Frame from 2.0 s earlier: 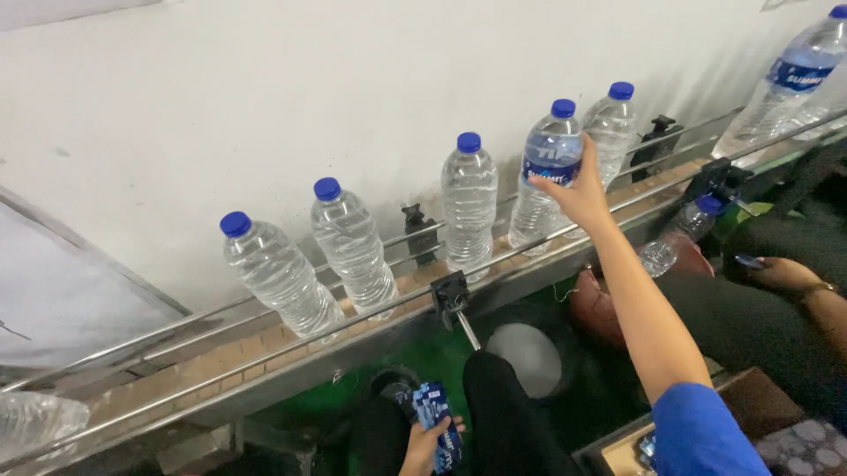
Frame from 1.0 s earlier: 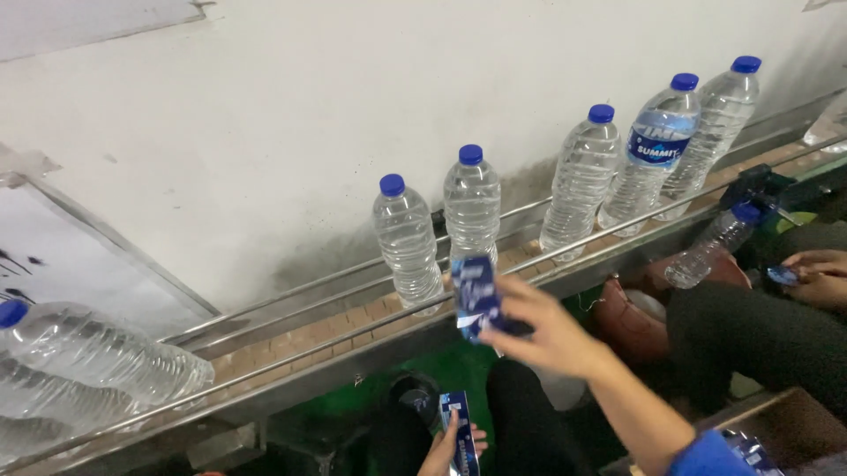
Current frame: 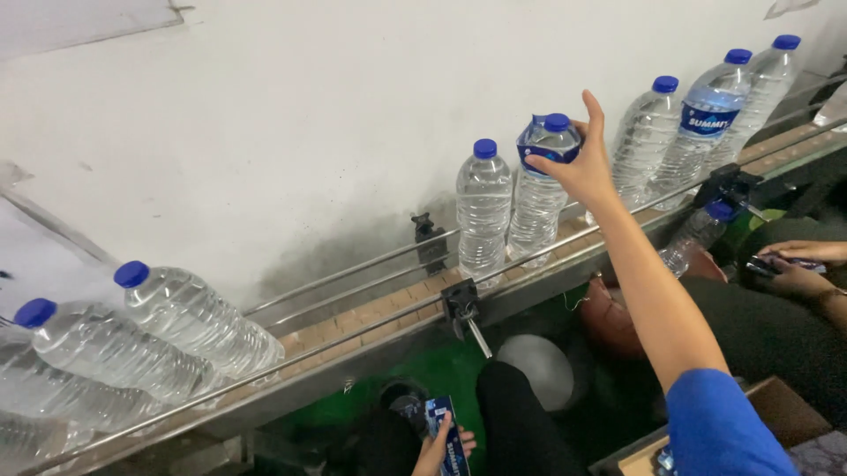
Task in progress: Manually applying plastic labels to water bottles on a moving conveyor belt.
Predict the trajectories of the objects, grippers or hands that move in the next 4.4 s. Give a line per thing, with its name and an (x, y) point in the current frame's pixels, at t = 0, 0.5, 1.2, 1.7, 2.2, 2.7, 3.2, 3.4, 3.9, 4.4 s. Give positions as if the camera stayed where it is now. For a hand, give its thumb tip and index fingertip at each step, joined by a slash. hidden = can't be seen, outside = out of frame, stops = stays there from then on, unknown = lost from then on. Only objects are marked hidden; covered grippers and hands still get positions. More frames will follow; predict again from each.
blue Summit label sleeve: (548, 145) (611, 125) (611, 125) (611, 125) (611, 125) (611, 125) hidden hidden hidden hidden
blue Summit label sleeve: hidden hidden (393, 377) (340, 218) (406, 188) (469, 181) (530, 146) stops
left hand: (451, 407)/(464, 425) (466, 426)/(469, 426) (440, 416)/(469, 434) (438, 412)/(460, 426) (449, 412)/(459, 427) (450, 427)/(465, 425) (460, 425)/(460, 422) (463, 425)/(461, 422) (451, 416)/(473, 437) (443, 415)/(460, 430)
right hand: (530, 158)/(586, 92) (575, 253)/(614, 229) (422, 393)/(419, 388) (351, 236)/(339, 178) (405, 200)/(434, 121) (450, 198)/(487, 135) (543, 199)/(595, 164) (476, 379)/(477, 357) (510, 347)/(507, 342) unknown

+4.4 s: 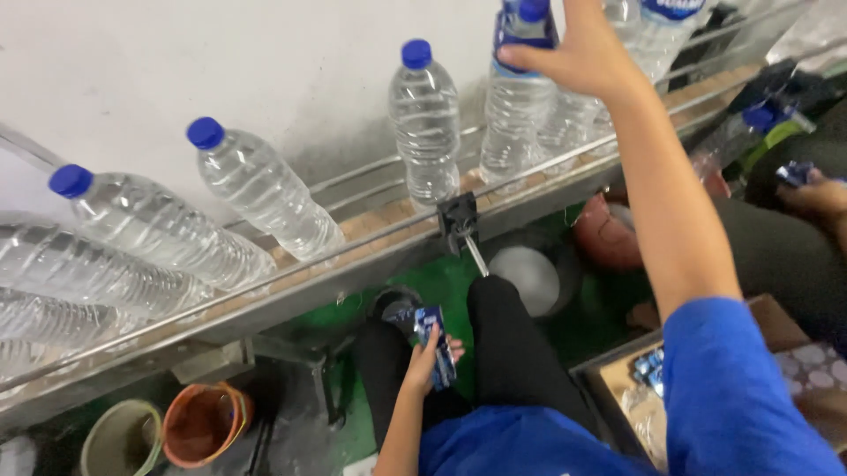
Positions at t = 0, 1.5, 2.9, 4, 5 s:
stack of blue plastic labels: (435, 346) (531, 219) (506, 214) (515, 216) (519, 209)
blue Summit label sleeve: hidden hidden hidden (543, 186) (635, 59)
left hand: (439, 322)/(454, 335) (552, 235)/(540, 219) (515, 215)/(526, 207) (521, 187)/(533, 204) (538, 206)/(543, 206)

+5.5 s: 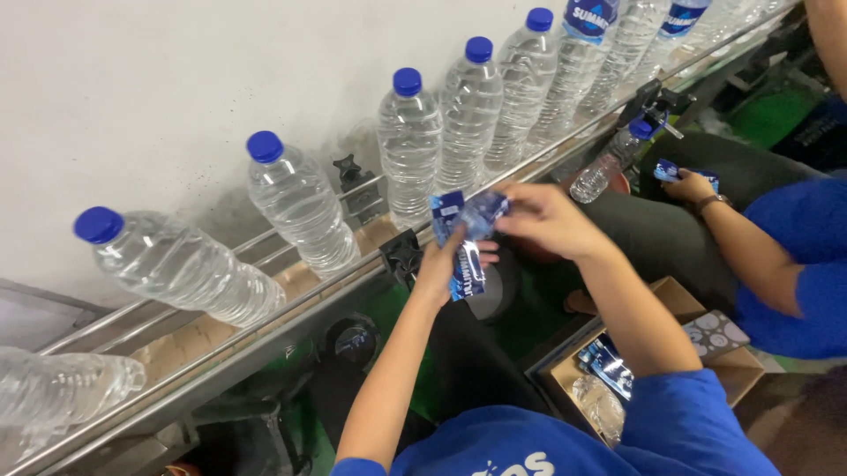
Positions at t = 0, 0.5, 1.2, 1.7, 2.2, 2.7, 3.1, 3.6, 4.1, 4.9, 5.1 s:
stack of blue plastic labels: (458, 246) (462, 240) (462, 246) (458, 245) (465, 240) (457, 247) (454, 238) (462, 256) (445, 351) (435, 366) (436, 373)
blue Summit label sleeve: (483, 212) (538, 35) (609, 24) (609, 24) hidden hidden hidden hidden hidden hidden hidden
blue Summit label sleeve: hidden hidden (485, 144) (493, 70) (514, 89) (572, 60) stops
blue Summit label sleeve: hidden hidden hidden hidden hidden (462, 212) (387, 88) (439, 95) (470, 110) (551, 70) (551, 70)
blue Summit label sleeve: hidden hidden hidden hidden hidden hidden hidden hidden hidden (447, 186) (436, 54)
left hand: (465, 220)/(482, 235) (477, 240)/(483, 229) (461, 219)/(487, 235) (463, 222)/(483, 234) (480, 236)/(484, 232) (465, 210)/(465, 225) (453, 215)/(478, 226) (473, 251)/(485, 247) (462, 349)/(468, 347) (431, 342)/(460, 362) (437, 351)/(461, 370)
right hand: (492, 217)/(497, 198) (520, 46)/outside (484, 168)/(482, 137) (468, 87)/(504, 18) (491, 115)/(535, 49) (474, 228)/(476, 201) (382, 107)/(382, 95) (417, 119)/(456, 30) (451, 142)/(488, 58) (452, 222)/(452, 213) (419, 89)/(420, 63)

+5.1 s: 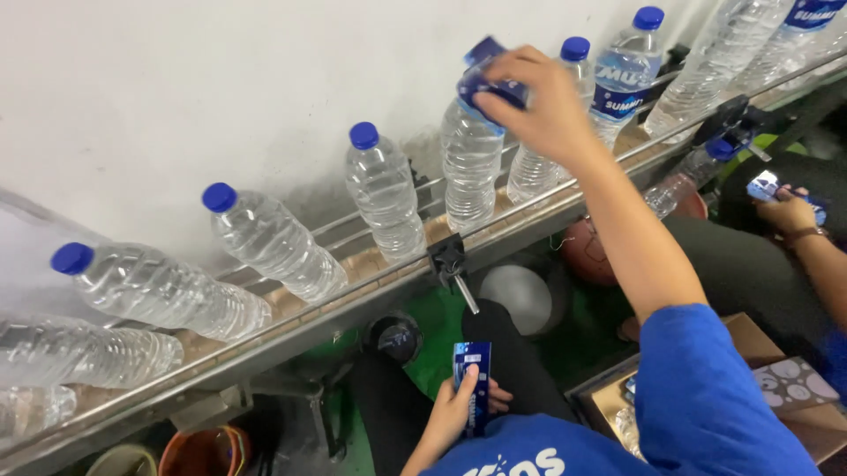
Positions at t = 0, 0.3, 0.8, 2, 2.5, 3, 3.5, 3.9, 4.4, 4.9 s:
stack of blue plastic labels: (471, 385) (466, 388) (465, 381) (455, 380) (451, 375) (453, 379) (435, 375) (451, 381) stops
blue Summit label sleeve: (492, 79) (528, 95) (570, 76) (702, 14) (702, 14) hidden hidden hidden hidden hidden
blue Summit label sleeve: hidden hidden hidden (487, 89) (554, 76) (587, 94) (713, 62) stops
blue Summit label sleeve: hidden hidden hidden hidden hidden hidden (436, 348) (492, 125) (529, 104) (627, 89)
left hand: (474, 363)/(496, 386) (479, 377)/(489, 392) (474, 379)/(482, 372) (455, 364)/(482, 374) (466, 366)/(479, 370) (471, 377)/(478, 376) (428, 349)/(443, 343) (453, 360)/(479, 373) (451, 381)/(462, 373) (464, 368)/(473, 370)
right hand: (479, 106)/(482, 81) (501, 114)/(554, 40) (534, 96)/(611, 15) (478, 110)/(487, 50) (527, 107)/(603, 16) (563, 127)/(638, 46) (454, 361)/(453, 334) (508, 128)/(510, 104) (519, 115)/(579, 37) (541, 156)/(621, 76)

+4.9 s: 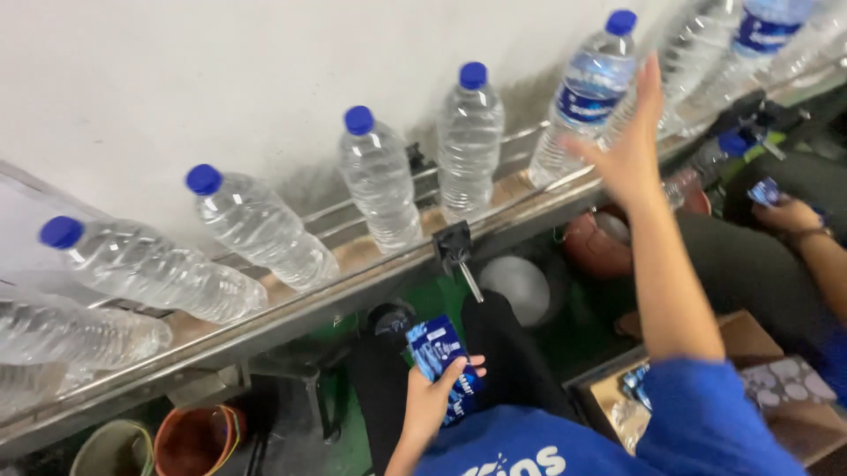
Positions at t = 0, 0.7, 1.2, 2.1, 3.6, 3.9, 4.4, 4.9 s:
stack of blue plastic labels: (445, 366) (453, 367) (443, 373) (448, 366) (458, 362) (462, 357) (434, 349) (451, 362)
blue Summit label sleeve: hidden (509, 139) (510, 84) (773, 19) (773, 19) (773, 19) (773, 19) hidden
blue Summit label sleeve: hidden hidden hidden hidden (560, 99) (585, 89) (663, 59) (663, 59)
blue Summit label sleeve: hidden hidden hidden hidden hidden hidden (441, 327) (525, 48)
left hand: (463, 353)/(472, 355) (456, 348)/(482, 359) (448, 354)/(470, 365) (469, 361)/(476, 364) (473, 364)/(483, 357) (479, 360)/(489, 360) (436, 335)/(452, 336) (454, 345)/(479, 365)
right hand: (553, 142)/(642, 61) (500, 179)/(508, 165) (493, 105)/(533, 26) (564, 164)/(646, 97) (530, 116)/(569, 68) (560, 112)/(578, 75) (455, 343)/(455, 315) (517, 93)/(522, 86)

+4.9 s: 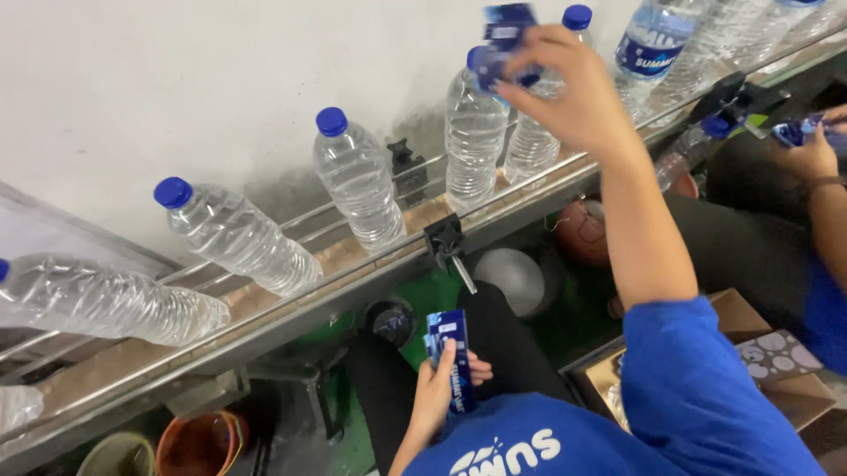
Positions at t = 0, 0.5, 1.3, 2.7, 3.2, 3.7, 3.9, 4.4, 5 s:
stack of blue plastic labels: (451, 360) (438, 370) (447, 369) (444, 363) (433, 371) (445, 362) (432, 362) (424, 360) (425, 367)
blue Summit label sleeve: (506, 46) (544, 68) (602, 77) hidden hidden hidden hidden hidden hidden
blue Summit label sleeve: hidden hidden hidden (510, 144) (543, 123) (577, 102) (596, 90) (596, 90) hidden
blue Summit label sleeve: hidden hidden hidden hidden hidden hidden hidden (427, 328) (448, 96)
left hand: (453, 342)/(479, 361) (444, 348)/(465, 363) (455, 366)/(468, 361) (453, 354)/(472, 362) (447, 361)/(460, 362) (458, 361)/(470, 354) (448, 360)/(458, 359) (419, 341)/(437, 339) (431, 350)/(455, 358)
right hand: (500, 91)/(504, 84) (522, 77)/(553, 14) (569, 96)/(650, 20) (504, 177)/(527, 163) unknown

